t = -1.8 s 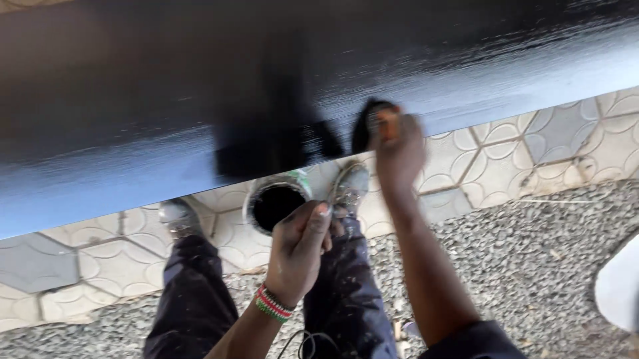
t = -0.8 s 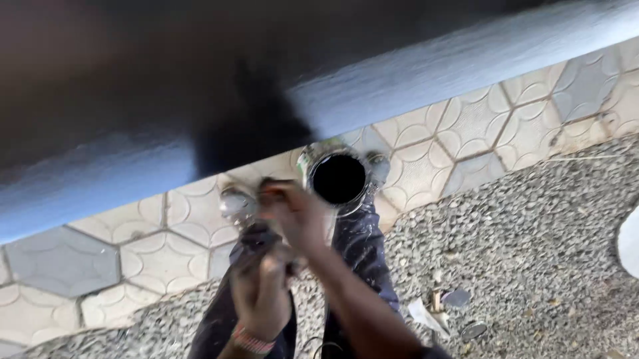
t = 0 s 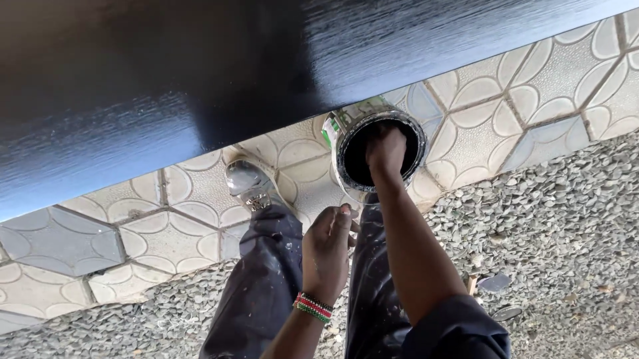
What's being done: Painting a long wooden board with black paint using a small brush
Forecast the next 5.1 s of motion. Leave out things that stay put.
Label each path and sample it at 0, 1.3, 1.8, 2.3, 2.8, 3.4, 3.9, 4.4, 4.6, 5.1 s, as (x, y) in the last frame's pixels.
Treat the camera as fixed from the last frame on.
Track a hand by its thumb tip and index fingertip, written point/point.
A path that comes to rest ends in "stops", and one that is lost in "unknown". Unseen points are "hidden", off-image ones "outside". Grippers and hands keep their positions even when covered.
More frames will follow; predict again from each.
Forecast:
small paint brush with orange handle: (379, 136) (396, 165) outside outside outside outside outside outside outside outside
green and white can of black paint: (374, 147) (368, 152) (403, 136) outside (632, 30) (581, 35) outside outside outside outside
left hand: (344, 208)/(357, 218) (311, 187)/(344, 199) (387, 157)/(402, 184) outside/(630, 144) outside outside outside outside outside outside
right hand: (373, 150)/(376, 149) (420, 132)/(413, 134) outside outside outside outside outside outside outside outside

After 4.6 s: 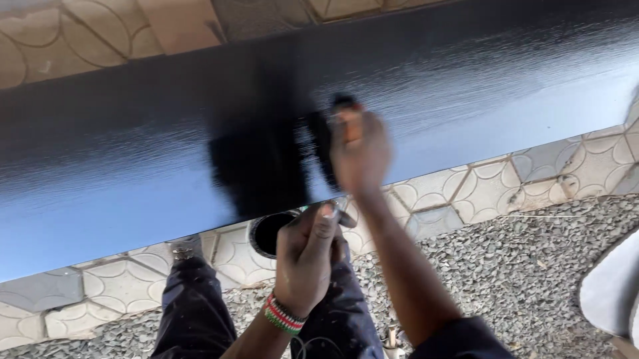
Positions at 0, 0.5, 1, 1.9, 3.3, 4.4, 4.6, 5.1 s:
small paint brush with orange handle: (347, 118) (397, 94) (305, 101) (220, 82) (216, 231) (273, 258) (264, 261) (242, 268)
green and white can of black paint: (276, 233) (272, 236) (297, 219) (245, 242) (261, 242) (264, 250) (252, 271) (201, 291)
left hand: (324, 208)/(351, 229) (321, 212)/(338, 247) (269, 184)/(298, 222) (197, 187)/(233, 212) (202, 255)/(216, 267) (239, 288)/(239, 290) (231, 309)/(230, 314) (184, 334)/(183, 341)
right hand: (341, 119)/(344, 116) (397, 92)/(394, 88) (302, 102)/(299, 99) (212, 102)/(206, 91) (221, 229)/(223, 220) (273, 259)/(273, 250) (274, 252)/(275, 246) (256, 258)/(258, 258)

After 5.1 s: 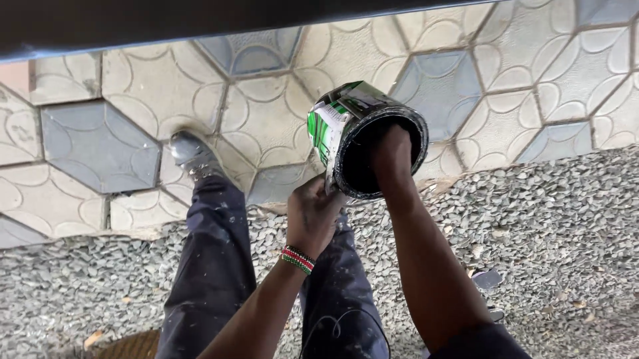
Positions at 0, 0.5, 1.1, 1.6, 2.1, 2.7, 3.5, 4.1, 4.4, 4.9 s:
small paint brush with orange handle: (374, 148) (344, 156) (326, 143) (331, 140) (345, 140) (341, 136) (315, 137) (361, 119) (364, 51) (398, 5)
green and white can of black paint: (367, 140) (318, 128) (316, 112) (322, 111) (326, 116) (322, 114) (308, 117) (275, 112) (277, 100) (268, 90)
left hand: (338, 194)/(337, 203) (300, 177)/(302, 173) (303, 165)/(300, 163) (305, 166)/(309, 154) (304, 170)/(307, 155) (304, 162)/(303, 148) (283, 159)/(278, 145) (247, 157)/(260, 148) (231, 111)/(248, 110) (203, 124)/(235, 138)
right hand: (385, 142)/(383, 145) (328, 143)/(333, 140) (322, 127)/(324, 135) (328, 129)/(329, 137) (350, 118)/(349, 128) (343, 130)/(342, 133) (312, 129)/(313, 140) (376, 102)/(364, 97) (379, 39)/(380, 53) (394, 7)/outside

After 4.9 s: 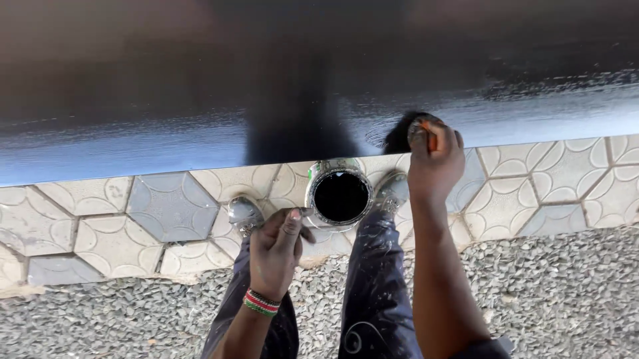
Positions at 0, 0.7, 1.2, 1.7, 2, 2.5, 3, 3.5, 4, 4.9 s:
small paint brush with orange handle: (424, 134) (573, 139) (319, 155) (482, 135) (525, 125) (341, 120) (461, 99) (442, 88) (271, 81) (350, 190)
green and white can of black paint: (338, 192) (378, 186) (356, 180) (364, 177) (371, 175) (373, 164) (372, 158) (383, 150) (359, 149) (335, 195)
left hand: (295, 214)/(311, 222) (425, 212)/(426, 236) (338, 212)/(359, 221) (395, 195)/(413, 208) (411, 185)/(429, 200) (383, 165)/(409, 183) (398, 160)/(400, 194) (414, 137)/(437, 165) (314, 153)/(350, 172) (298, 215)/(309, 229)
right hand: (422, 135)/(426, 126) (571, 143)/(575, 131) (313, 152)/(313, 143) (479, 133)/(478, 127) (534, 122)/(530, 119) (332, 135)/(331, 119) (465, 95)/(459, 94) (431, 85)/(454, 75) (257, 78)/(257, 79) (344, 195)/(346, 193)

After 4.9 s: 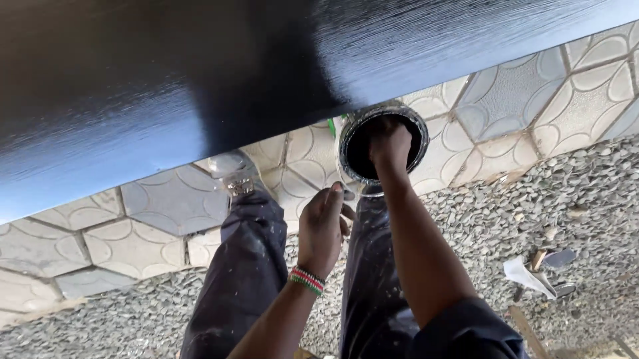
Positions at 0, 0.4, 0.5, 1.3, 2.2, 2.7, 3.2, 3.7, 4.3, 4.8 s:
small paint brush with orange handle: (384, 128) (384, 130) (383, 129) (379, 146) (399, 159) outside outside outside outside outside
green and white can of black paint: (380, 145) (381, 144) (379, 144) (375, 142) (369, 148) (368, 154) (425, 104) (544, 37) (559, 16) outside
left hand: (337, 186)/(354, 199) (331, 181)/(353, 193) (329, 180)/(353, 192) (323, 175)/(349, 184) (322, 161)/(352, 187) (334, 125)/(371, 150) (250, 33)/(309, 55) outside/(418, 16) outside outside
right hand: (378, 135)/(379, 132) (380, 128)/(376, 141) (381, 128)/(377, 141) (399, 129)/(387, 138) (394, 140)/(390, 138) outside outside outside outside outside

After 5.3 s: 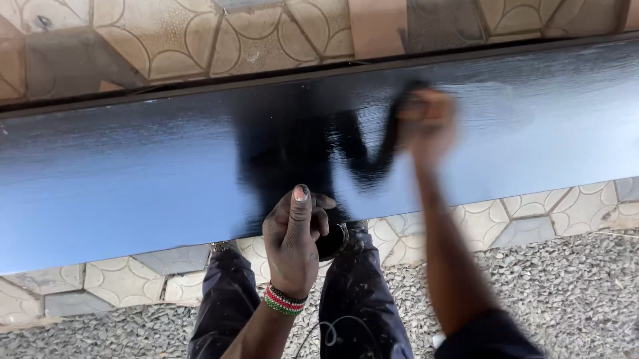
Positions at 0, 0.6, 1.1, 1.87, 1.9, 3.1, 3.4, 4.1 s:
small paint brush with orange handle: (419, 104) (546, 74) (389, 70) (346, 263) (342, 264) (256, 305) (220, 276) (247, 227)
green and white can of black paint: (326, 237) (346, 232) (328, 237) (316, 240) (315, 240) (239, 245) (219, 245) (207, 251)
left hand: (298, 190)/(317, 213) (327, 180)/(349, 196) (348, 161)/(377, 179) (308, 238)/(304, 238) (301, 240)/(295, 237) (220, 282)/(223, 273) (206, 284)/(208, 275) (190, 291)/(195, 293)
right hand: (416, 108)/(420, 96) (552, 67)/(551, 60) (388, 70)/(384, 60) (345, 254)/(340, 251) (341, 258)/(335, 254) (259, 303)/(258, 292) (215, 283)/(222, 269) (248, 232)/(249, 232)

